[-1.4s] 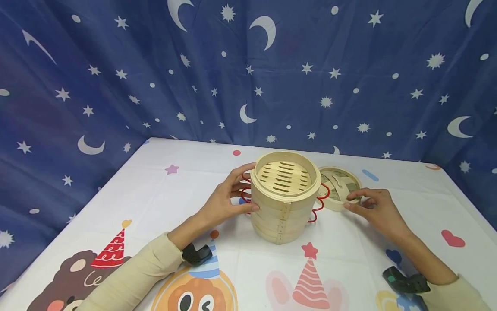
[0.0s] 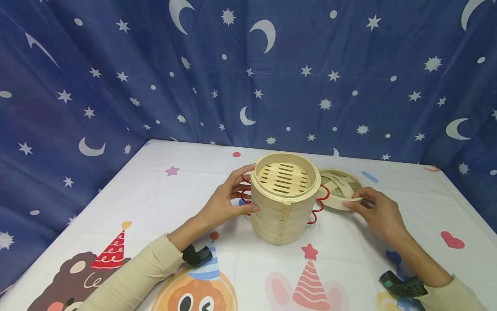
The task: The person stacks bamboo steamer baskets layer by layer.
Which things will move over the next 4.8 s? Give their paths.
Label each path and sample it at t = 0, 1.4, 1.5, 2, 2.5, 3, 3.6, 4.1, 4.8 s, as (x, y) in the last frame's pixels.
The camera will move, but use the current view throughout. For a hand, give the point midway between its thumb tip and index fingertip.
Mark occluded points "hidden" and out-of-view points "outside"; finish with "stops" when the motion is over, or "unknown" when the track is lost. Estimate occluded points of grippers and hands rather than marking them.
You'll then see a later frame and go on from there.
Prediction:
woven bamboo steamer lid: (339, 188) (342, 144) (339, 143) (326, 144) (317, 148) (313, 151) (306, 153) (298, 157) (291, 163)
right hand: (347, 201) (362, 156) (360, 155) (347, 156) (339, 160) (334, 162) (327, 164) (320, 168) (315, 172)

